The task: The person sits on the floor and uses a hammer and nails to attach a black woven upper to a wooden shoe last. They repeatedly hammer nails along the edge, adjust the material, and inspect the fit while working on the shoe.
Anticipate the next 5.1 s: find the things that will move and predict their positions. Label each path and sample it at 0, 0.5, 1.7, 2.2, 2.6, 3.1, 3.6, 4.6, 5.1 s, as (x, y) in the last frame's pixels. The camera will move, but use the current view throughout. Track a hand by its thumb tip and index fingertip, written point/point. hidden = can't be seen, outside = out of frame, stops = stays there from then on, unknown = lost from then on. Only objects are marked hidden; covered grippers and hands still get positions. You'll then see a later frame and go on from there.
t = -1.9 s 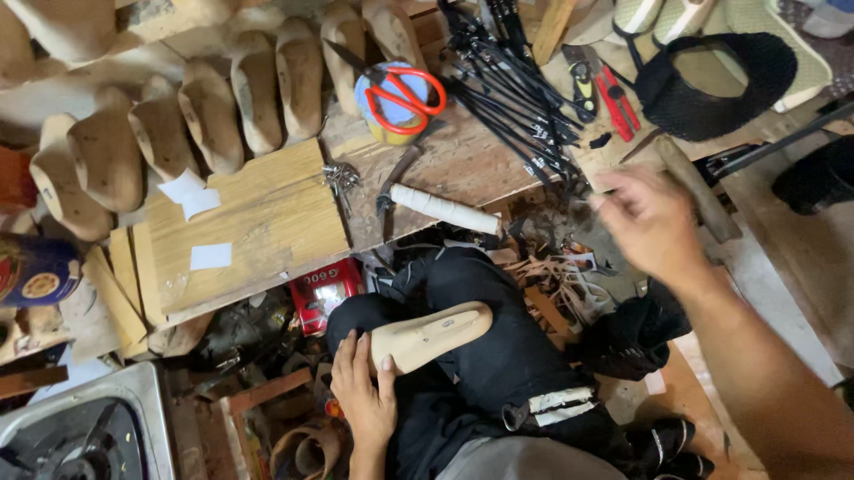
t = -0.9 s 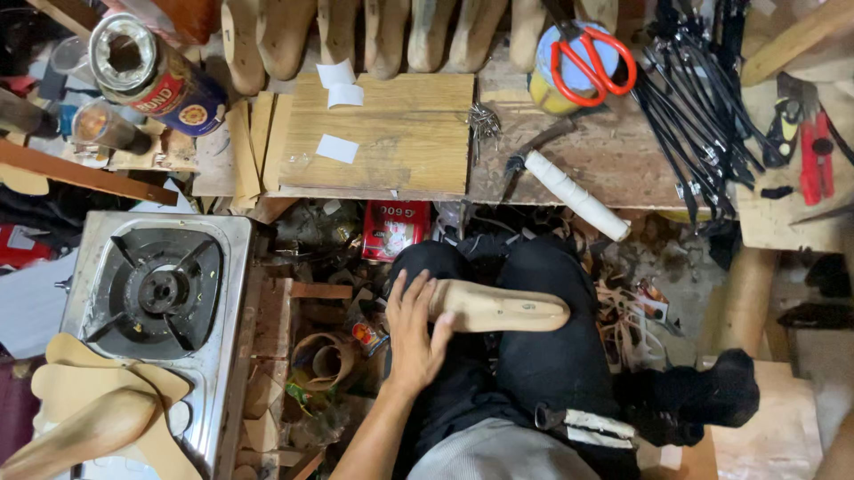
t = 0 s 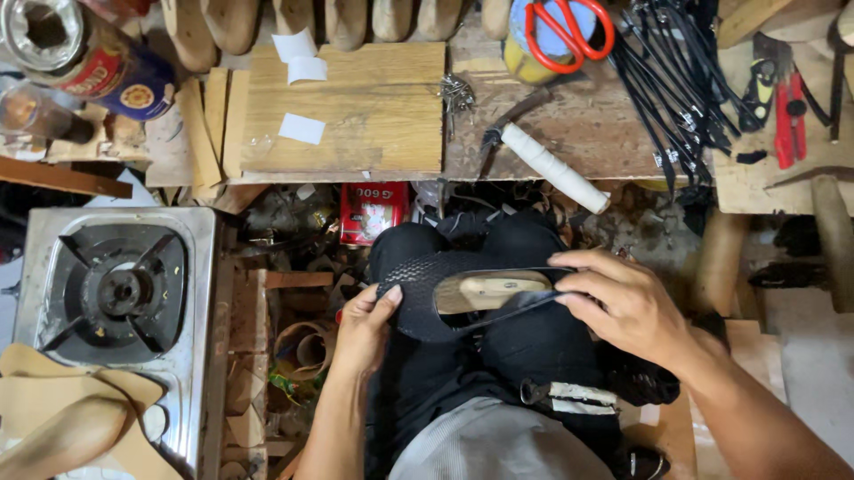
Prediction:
black woven shoe upper: (454, 293) (458, 290) (446, 292) (446, 292) (446, 292) (446, 292) (446, 292) (479, 297) (505, 302)
small clear plastic piece: hidden hidden hidden (273, 153) (275, 152) (364, 187) (484, 309) (579, 288) (575, 292)
left hand: (396, 291)/(407, 285) (390, 283)/(389, 284) (304, 179)/(275, 138) (269, 160)/(269, 147) (260, 140)/(264, 135) (337, 198)/(336, 197) (466, 314)/(468, 309) (425, 297)/(417, 302) (461, 313)/(453, 315)
right hand: (563, 302)/(564, 288) (548, 302)/(539, 263) (566, 309)/(576, 262) (567, 309)/(571, 272) (570, 308)/(573, 272) (564, 299)/(565, 268) (499, 306)/(497, 293) (604, 287)/(608, 286) (589, 289)/(598, 285)

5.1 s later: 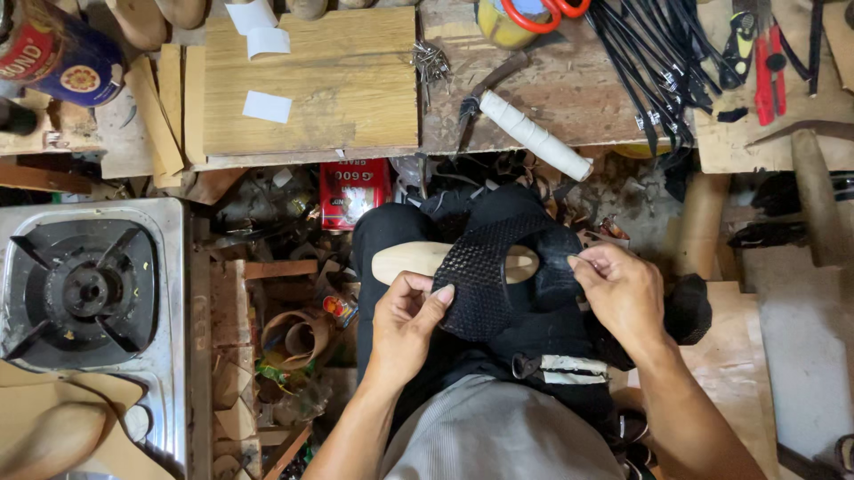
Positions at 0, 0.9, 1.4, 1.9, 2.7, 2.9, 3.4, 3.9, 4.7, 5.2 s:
wooden shoe last: (451, 263) (451, 263) (451, 263) (458, 265) (458, 267) (465, 275) (468, 290) (474, 292) (484, 287) (504, 246)
black woven shoe upper: (491, 277) (468, 282) (442, 271) (440, 270) (439, 267) (445, 273) (456, 278) (462, 278) (472, 276) (486, 245)
left hand: (448, 291)/(439, 294) (418, 299)/(412, 302) (376, 273)/(372, 276) (382, 273)/(376, 271) (375, 259)/(368, 269) (371, 275)/(363, 285) (348, 298)/(341, 303) (361, 295)/(356, 304) (370, 292)/(365, 298) (389, 273)/(385, 284)
right hand: (575, 259)/(583, 255) (562, 259)/(574, 244) (548, 286)/(541, 252) (529, 272)/(534, 249) (538, 276)/(541, 253) (539, 288)/(539, 260) (555, 296)/(546, 261) (567, 295)/(573, 260) (606, 246)/(589, 225) (474, 314)/(475, 300)

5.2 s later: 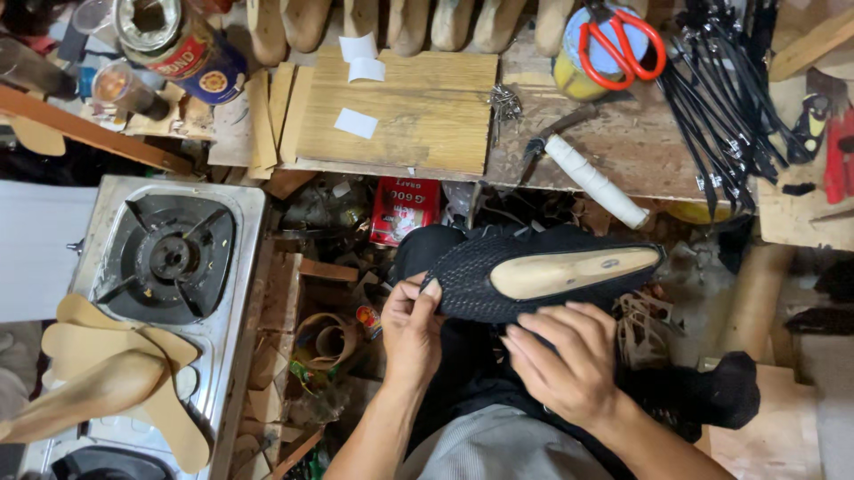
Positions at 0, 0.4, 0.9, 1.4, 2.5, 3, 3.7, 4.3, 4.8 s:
wooden shoe last: (554, 273) (539, 251) (507, 280) (488, 310) (508, 315) (509, 328) (531, 352) (541, 357) (534, 350)
black woven shoe upper: (534, 273) (502, 264) (516, 276) (488, 312) (509, 315) (507, 323) (531, 347) (538, 352) (534, 347)
lasting pliers with white taped handles: (589, 414) (589, 414) (589, 414) (589, 414) (607, 358) (557, 333) (594, 350) (608, 356) (585, 334)
left hand: (431, 289)/(426, 299) (456, 279)/(449, 292) (496, 315)/(483, 248) (466, 262)/(469, 251) (500, 274)/(498, 250) (508, 296)/(500, 265) (534, 330)/(527, 289) (542, 338)/(537, 297) (532, 328)/(528, 285)
right hand: (510, 340)/(513, 326) (491, 298)/(487, 282) (525, 303)/(533, 265) (517, 287)/(518, 260) (607, 363)/(602, 331) (564, 331)/(546, 327) (582, 347)/(589, 350) (593, 354)/(606, 364) (568, 337)/(586, 348)

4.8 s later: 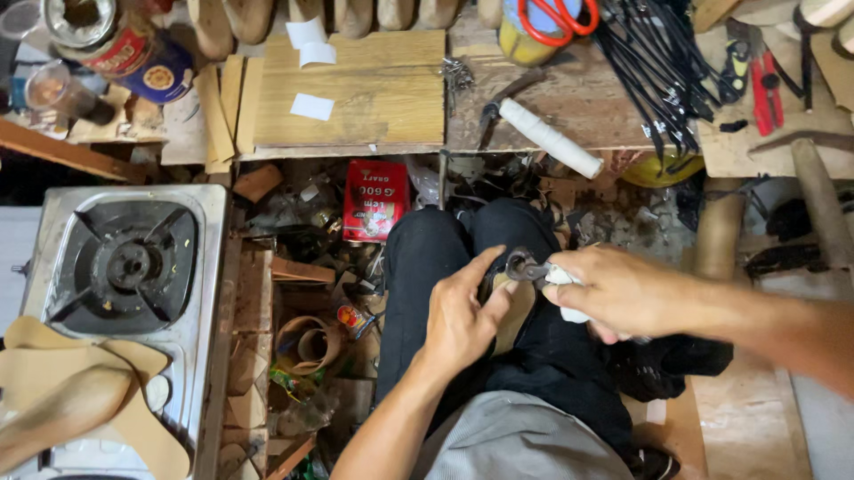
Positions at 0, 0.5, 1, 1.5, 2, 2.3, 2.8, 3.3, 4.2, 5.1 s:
wooden shoe last: (512, 309) (495, 307) (495, 309) (491, 313) (489, 302) (490, 302) (455, 277) (478, 247) (440, 287) (495, 350)
black woven shoe upper: (512, 307) (495, 305) (493, 308) (491, 310) (489, 299) (490, 300) (455, 277) (461, 267) (429, 283) (496, 330)
lasting pliers with white taped handles: (558, 283) (521, 287) (526, 293) (519, 289) (644, 357) (593, 332) (566, 364) stops
left hand: (509, 288)/(500, 248) (485, 284)/(492, 236) (490, 252)/(498, 242) (477, 277)/(483, 244) (476, 281)/(474, 236) (471, 281)/(469, 238) (415, 249)/(392, 212) (353, 252)/(389, 214) (394, 269)/(410, 247) (465, 308)/(453, 277)
right hand: (543, 292)/(563, 302) (516, 292)/(526, 289) (523, 303)/(542, 312) (518, 299)/(525, 305) (510, 293)/(521, 283) (540, 319)/(533, 315) (568, 343)/(555, 329) (526, 307)/(529, 257) (500, 385)/(503, 328) (534, 293)/(530, 283)

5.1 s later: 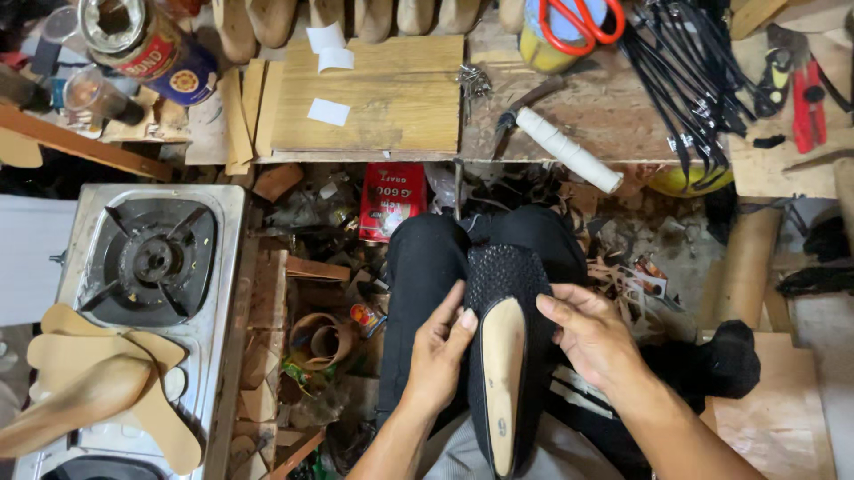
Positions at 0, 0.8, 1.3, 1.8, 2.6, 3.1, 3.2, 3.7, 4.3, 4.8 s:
wooden shoe last: (503, 360) (517, 381) (517, 382) (502, 378) (502, 312) (503, 348) (504, 351) (507, 346) (511, 339) (517, 353)
black woven shoe upper: (506, 340) (513, 354) (515, 356) (503, 357) (502, 303) (500, 336) (500, 339) (503, 335) (509, 329) (512, 342)
left hand: (474, 316)/(464, 283) (481, 340)/(462, 290) (486, 347)/(481, 333) (458, 332)/(455, 334) (462, 268)/(461, 277) (462, 304)/(457, 314) (461, 305)/(458, 315) (463, 299)/(460, 308) (467, 290)/(467, 299) (470, 301)/(469, 312)
right hand: (547, 304)/(543, 293) (546, 331)/(544, 301) (543, 336)/(543, 304) (549, 327)/(554, 318) (533, 254)/(543, 260) (530, 284)/(533, 287) (531, 284)/(533, 287) (535, 283)/(537, 286) (539, 276)/(541, 281) (545, 286)/(544, 289)

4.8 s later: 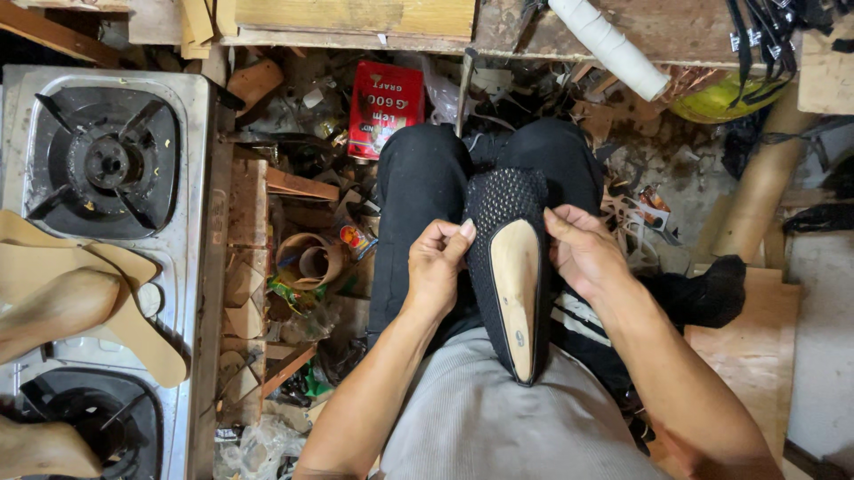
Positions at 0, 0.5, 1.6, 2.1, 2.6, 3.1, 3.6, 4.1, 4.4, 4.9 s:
wooden shoe last: (514, 280) (515, 269) (514, 262) (522, 279) (531, 291) (543, 295) (514, 273) (471, 214) (516, 138) (488, 199)
black woven shoe upper: (510, 269) (511, 260) (512, 251) (516, 268) (525, 278) (534, 279) (503, 258) (460, 203) (524, 136) (488, 199)
lasting pliers with white taped handles: (576, 317) (576, 317) (576, 317) (576, 317) (576, 317) (576, 317) (576, 317) (566, 309) (605, 289) (591, 209)
left hand: (469, 226)/(467, 238) (470, 216)/(467, 226) (472, 207)/(470, 215) (476, 228)/(474, 236) (483, 235)/(480, 242) (494, 230)/(543, 243) (456, 217)/(528, 230) (408, 173)/(466, 172) (510, 189)/(478, 154) (530, 228)/(520, 195)
right hand: (550, 213)/(549, 216) (547, 202)/(544, 204) (550, 196)/(546, 199) (556, 213)/(554, 215) (567, 225)/(564, 226) (579, 233)/(563, 222) (556, 212)/(549, 203) (545, 335)/(560, 302) (577, 305)/(588, 281) (577, 224)/(566, 218)

